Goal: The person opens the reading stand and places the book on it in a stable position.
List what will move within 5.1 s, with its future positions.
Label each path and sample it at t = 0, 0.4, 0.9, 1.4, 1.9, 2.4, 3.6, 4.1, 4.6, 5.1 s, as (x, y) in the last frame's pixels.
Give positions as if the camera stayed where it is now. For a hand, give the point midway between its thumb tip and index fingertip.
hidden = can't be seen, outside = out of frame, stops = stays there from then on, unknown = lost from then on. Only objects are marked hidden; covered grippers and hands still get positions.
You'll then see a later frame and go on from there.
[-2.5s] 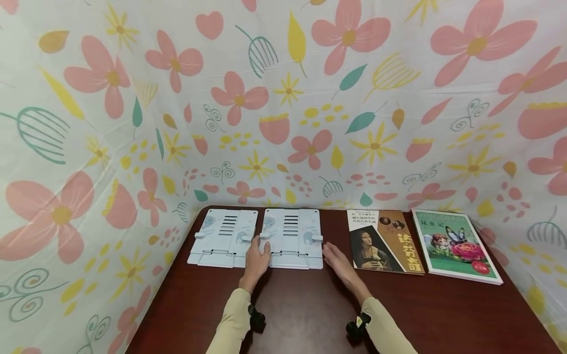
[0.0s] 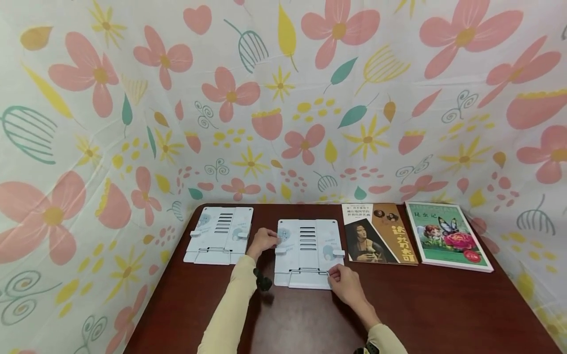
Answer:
white folding book stand: (308, 252) (308, 252) (308, 252) (308, 254) (309, 254) (309, 254) (308, 252) (309, 260) (308, 263) (308, 265)
left hand: (289, 239) (288, 239) (289, 238) (289, 239) (288, 239) (287, 237) (279, 222) (276, 239) (274, 250) (274, 256)
right hand: (339, 277) (342, 283) (342, 282) (341, 285) (339, 285) (344, 275) (356, 224) (360, 241) (361, 253) (364, 261)

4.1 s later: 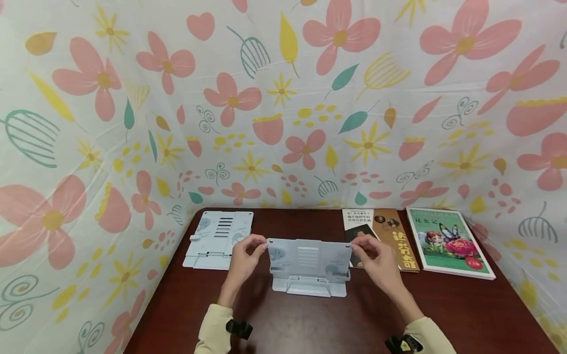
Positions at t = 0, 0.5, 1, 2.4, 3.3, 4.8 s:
white folding book stand: (309, 265) (309, 269) (309, 271) (299, 260) (300, 263) (317, 268)
left hand: (276, 244) (275, 255) (275, 261) (296, 213) (295, 213) (332, 216)
right hand: (361, 247) (363, 259) (365, 267) (300, 281) (340, 282) (342, 281)

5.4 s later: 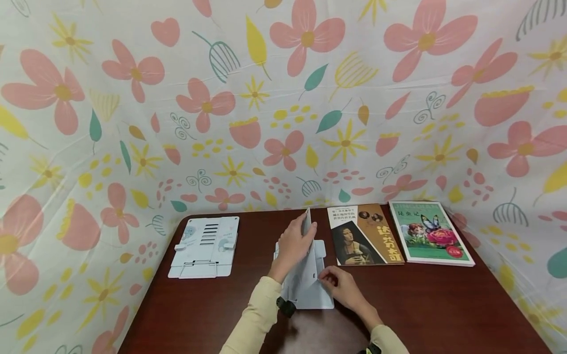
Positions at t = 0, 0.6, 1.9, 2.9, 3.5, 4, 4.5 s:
white folding book stand: (306, 269) (298, 262) (287, 238) stops
brown book with portrait cover: (364, 234) (364, 234) (364, 234) (363, 235) (365, 239) (379, 229) (326, 203)
left hand: (319, 217) (298, 228) (264, 239) (346, 256) (354, 253) (340, 237) (297, 211)
right hand: (329, 282) (309, 297) (331, 232) (401, 239) (405, 253) (396, 256) (358, 226)

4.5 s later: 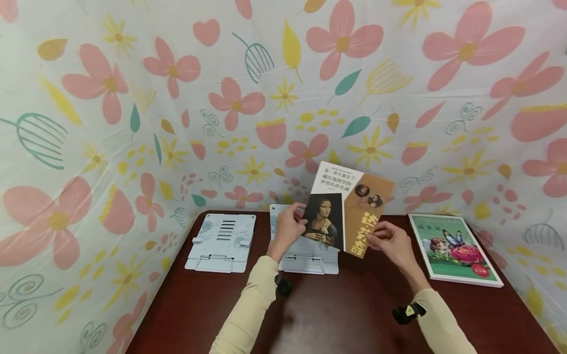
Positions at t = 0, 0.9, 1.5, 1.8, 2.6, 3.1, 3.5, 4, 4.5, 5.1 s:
white folding book stand: (303, 246) (303, 246) (303, 246) (303, 246) (304, 246) (304, 246) (310, 242) (330, 239) (359, 237) (363, 236)
brown book with portrait cover: (346, 208) (306, 210) (304, 225) (305, 229) (304, 232) (303, 232) (309, 228) (330, 225) (360, 224) (364, 222)
left hand: (316, 214) (286, 219) (284, 234) (283, 236) (281, 258) (282, 260) (288, 256) (306, 252) (332, 250) (296, 260)
right hand: (378, 234) (345, 224) (343, 238) (343, 241) (352, 261) (346, 267) (351, 265) (371, 262) (398, 263) (367, 270)

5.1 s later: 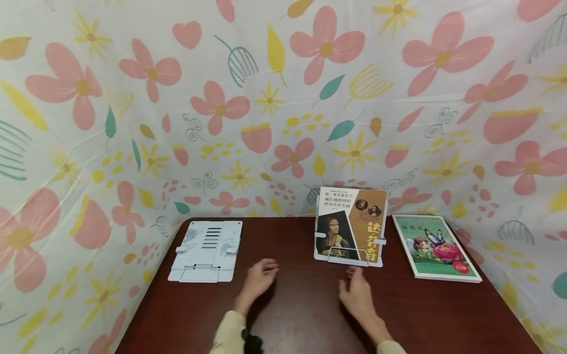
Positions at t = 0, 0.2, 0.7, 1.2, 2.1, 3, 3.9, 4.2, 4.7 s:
white folding book stand: (207, 251) (207, 251) (209, 250) (212, 250) (261, 262) (283, 273) stops
left hand: (284, 265) (240, 263) (187, 262) (190, 262) (235, 278) (257, 285) (260, 255) stops
right hand: (354, 272) (315, 271) (250, 261) (246, 263) (300, 267) (328, 281) (312, 293) (316, 296) (316, 298)

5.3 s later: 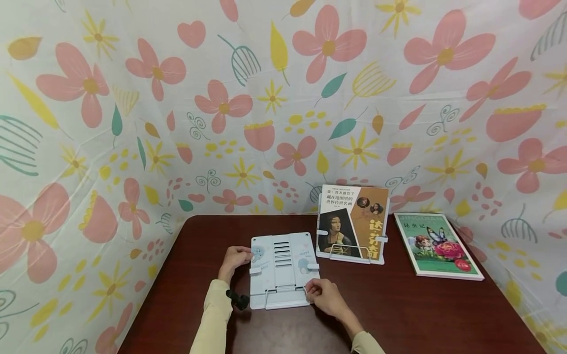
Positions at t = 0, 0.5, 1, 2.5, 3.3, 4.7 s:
left hand: (262, 253) (262, 254) (261, 253) (260, 251) (256, 237) (247, 269)

